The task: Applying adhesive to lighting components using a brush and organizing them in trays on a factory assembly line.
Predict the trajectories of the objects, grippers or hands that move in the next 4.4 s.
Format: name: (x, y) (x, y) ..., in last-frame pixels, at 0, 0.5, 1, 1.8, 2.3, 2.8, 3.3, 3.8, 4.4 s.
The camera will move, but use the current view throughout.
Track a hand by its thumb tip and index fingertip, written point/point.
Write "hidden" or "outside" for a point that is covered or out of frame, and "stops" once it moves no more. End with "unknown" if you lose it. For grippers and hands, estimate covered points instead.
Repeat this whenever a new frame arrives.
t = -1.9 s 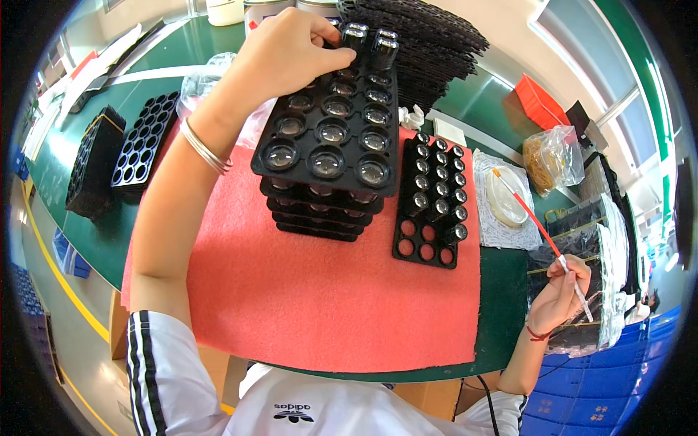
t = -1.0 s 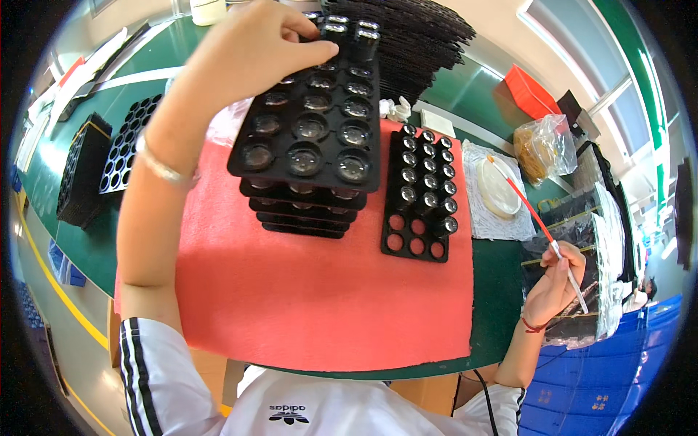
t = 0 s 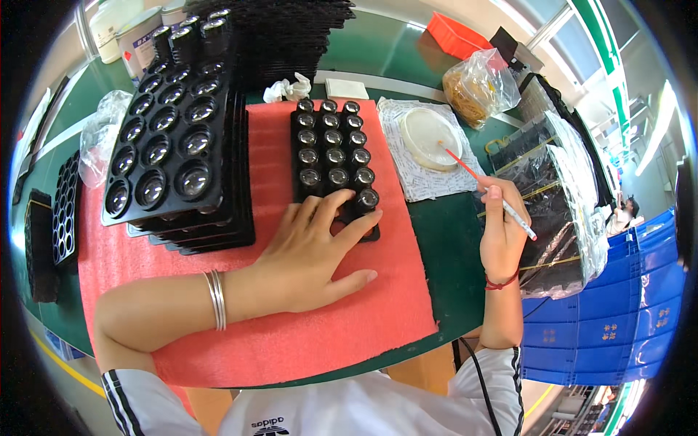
red-handled brush: (485, 185) (493, 173) (482, 179) (462, 213) (471, 208) (474, 202) (462, 212) (457, 217) (453, 221)
black cylindrical lens component: (366, 201) (361, 211) (340, 186) (354, 200) (352, 196) (350, 193) (343, 193) (336, 192) (334, 193)
left hand: (365, 276)/(374, 215) (363, 277)/(376, 220) (341, 209)/(333, 176) (361, 229)/(353, 201) (356, 221)/(358, 197) (354, 216)/(357, 189) (354, 211)/(345, 200) (336, 205)/(339, 201) (320, 193)/(344, 196)
right hand: (498, 187)/(485, 184) (537, 198)/(510, 182) (542, 207)/(531, 197) (525, 228)/(513, 217) (533, 224)/(521, 218) (533, 228)/(521, 217) (519, 244)/(510, 226) (512, 253)/(505, 237) (512, 254)/(504, 237)

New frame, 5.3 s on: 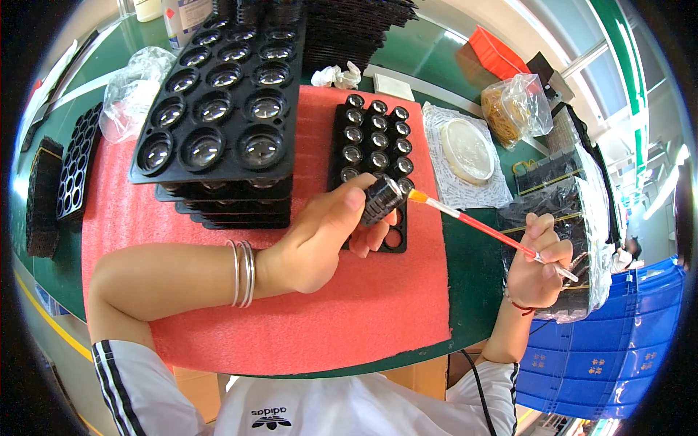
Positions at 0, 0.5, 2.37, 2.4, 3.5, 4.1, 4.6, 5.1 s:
red-handled brush: (496, 234) (507, 216) (509, 207) (509, 207) (512, 208) (507, 203) (515, 199) (530, 196)
black cylindrical lens component: (381, 199) (419, 318) (225, 9) (226, 9) (225, 8) (219, 12) stops
left hand: (357, 184)/(387, 222) (401, 333)/(409, 303) (228, 21)/(203, 26) (228, 21)/(203, 26) (236, 17)/(196, 26) (252, 16)/outside (356, 307)/(358, 246) (365, 290)/(365, 209)
right hand: (549, 271)/(543, 259) (550, 263)/(547, 247) (550, 254)/(546, 237) (550, 254)/(546, 237) (550, 255)/(547, 238) (543, 249)/(539, 230) (542, 241)/(539, 223) (537, 233)/(539, 214)

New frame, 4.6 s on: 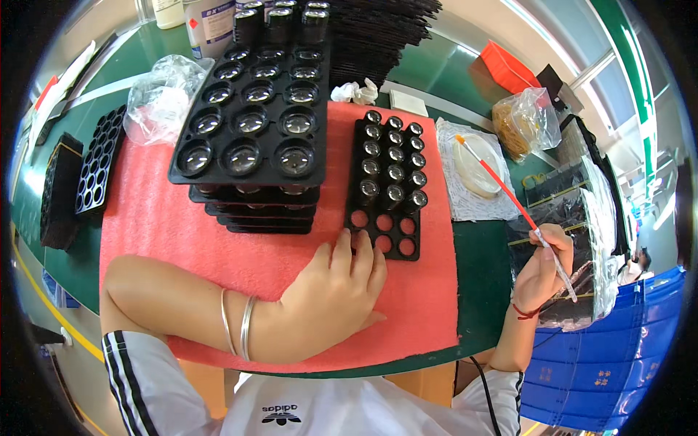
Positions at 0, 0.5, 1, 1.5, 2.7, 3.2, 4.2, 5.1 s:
red-handled brush: (521, 210) (536, 207) (528, 214) (520, 211) (520, 207) (504, 231) (488, 240) (497, 236)
black cylindrical lens component: (368, 192) (368, 192) (368, 192) (377, 189) (404, 222) (402, 206) (395, 204) (396, 202)
left hand: (369, 311)/(373, 253) (378, 295)/(381, 218) (375, 289)/(375, 208) (384, 281)/(382, 202) (406, 240)/(401, 197) (409, 222)/(399, 206) (400, 218)/(401, 197) (399, 214)/(401, 200)
right hand: (548, 250)/(544, 233) (543, 243)/(545, 224) (532, 224)/(529, 212) (524, 220)/(522, 211) (563, 233)/(543, 233) (554, 261)/(546, 247) (532, 265)/(526, 259) (543, 270)/(536, 261)

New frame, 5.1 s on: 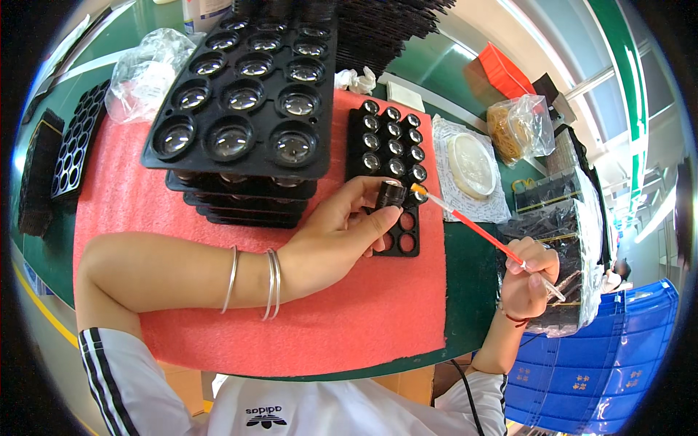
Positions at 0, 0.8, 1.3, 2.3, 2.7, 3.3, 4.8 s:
right hand: (535, 277)/(528, 268) (519, 278)/(513, 268) (522, 278)/(516, 269) (523, 275)/(516, 266) (523, 273)/(516, 264) (539, 277)/(532, 269) (533, 279)/(524, 272)

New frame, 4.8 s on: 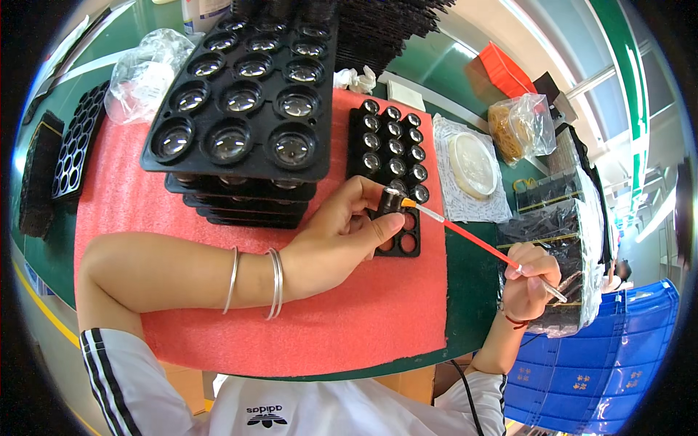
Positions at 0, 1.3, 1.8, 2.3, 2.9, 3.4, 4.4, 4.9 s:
red-handled brush: (486, 246) (488, 244) (488, 244) (499, 241) (497, 248) (497, 254) (495, 258) (518, 230)
black cylindrical lens component: (389, 205) (393, 200) (391, 200) (394, 202) (399, 208) (400, 216) (395, 217) (393, 200)
left hand: (401, 219)/(392, 209) (396, 213)/(396, 201) (394, 210)/(399, 198) (391, 198)/(403, 202) (396, 221)/(402, 211) (410, 231)/(397, 216) (408, 237)/(382, 214) (403, 204)/(394, 214)
right hand: (534, 280)/(525, 272) (542, 281)/(536, 267) (537, 282)/(530, 268) (546, 277)/(538, 266) (547, 283)/(540, 272) (547, 288)/(539, 279) (545, 291)/(538, 283) (559, 274)/(551, 266)

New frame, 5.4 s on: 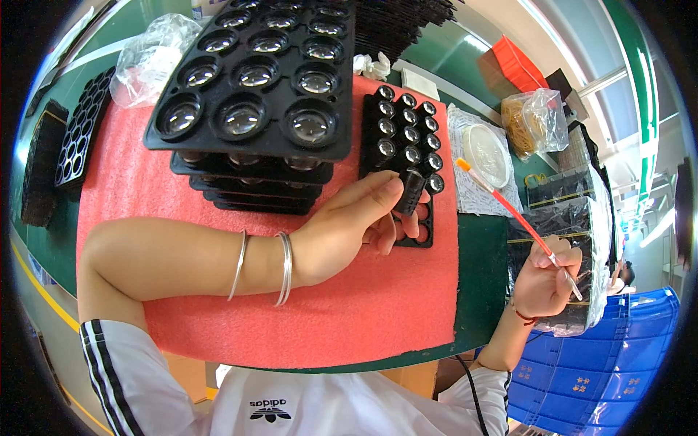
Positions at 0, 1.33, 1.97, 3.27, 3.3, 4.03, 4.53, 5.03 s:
black cylindrical lens component: (409, 192) outside outside outside outside outside outside outside
left hand: (400, 178)/(420, 205) (327, 5)/outside (330, 7)/outside (332, 5)/outside (331, 4)/outside (333, 10)/outside (342, 6)/outside (343, 2)/outside
right hand: (566, 273)/(558, 262) (548, 269)/(545, 252) (549, 268)/(546, 251) unknown

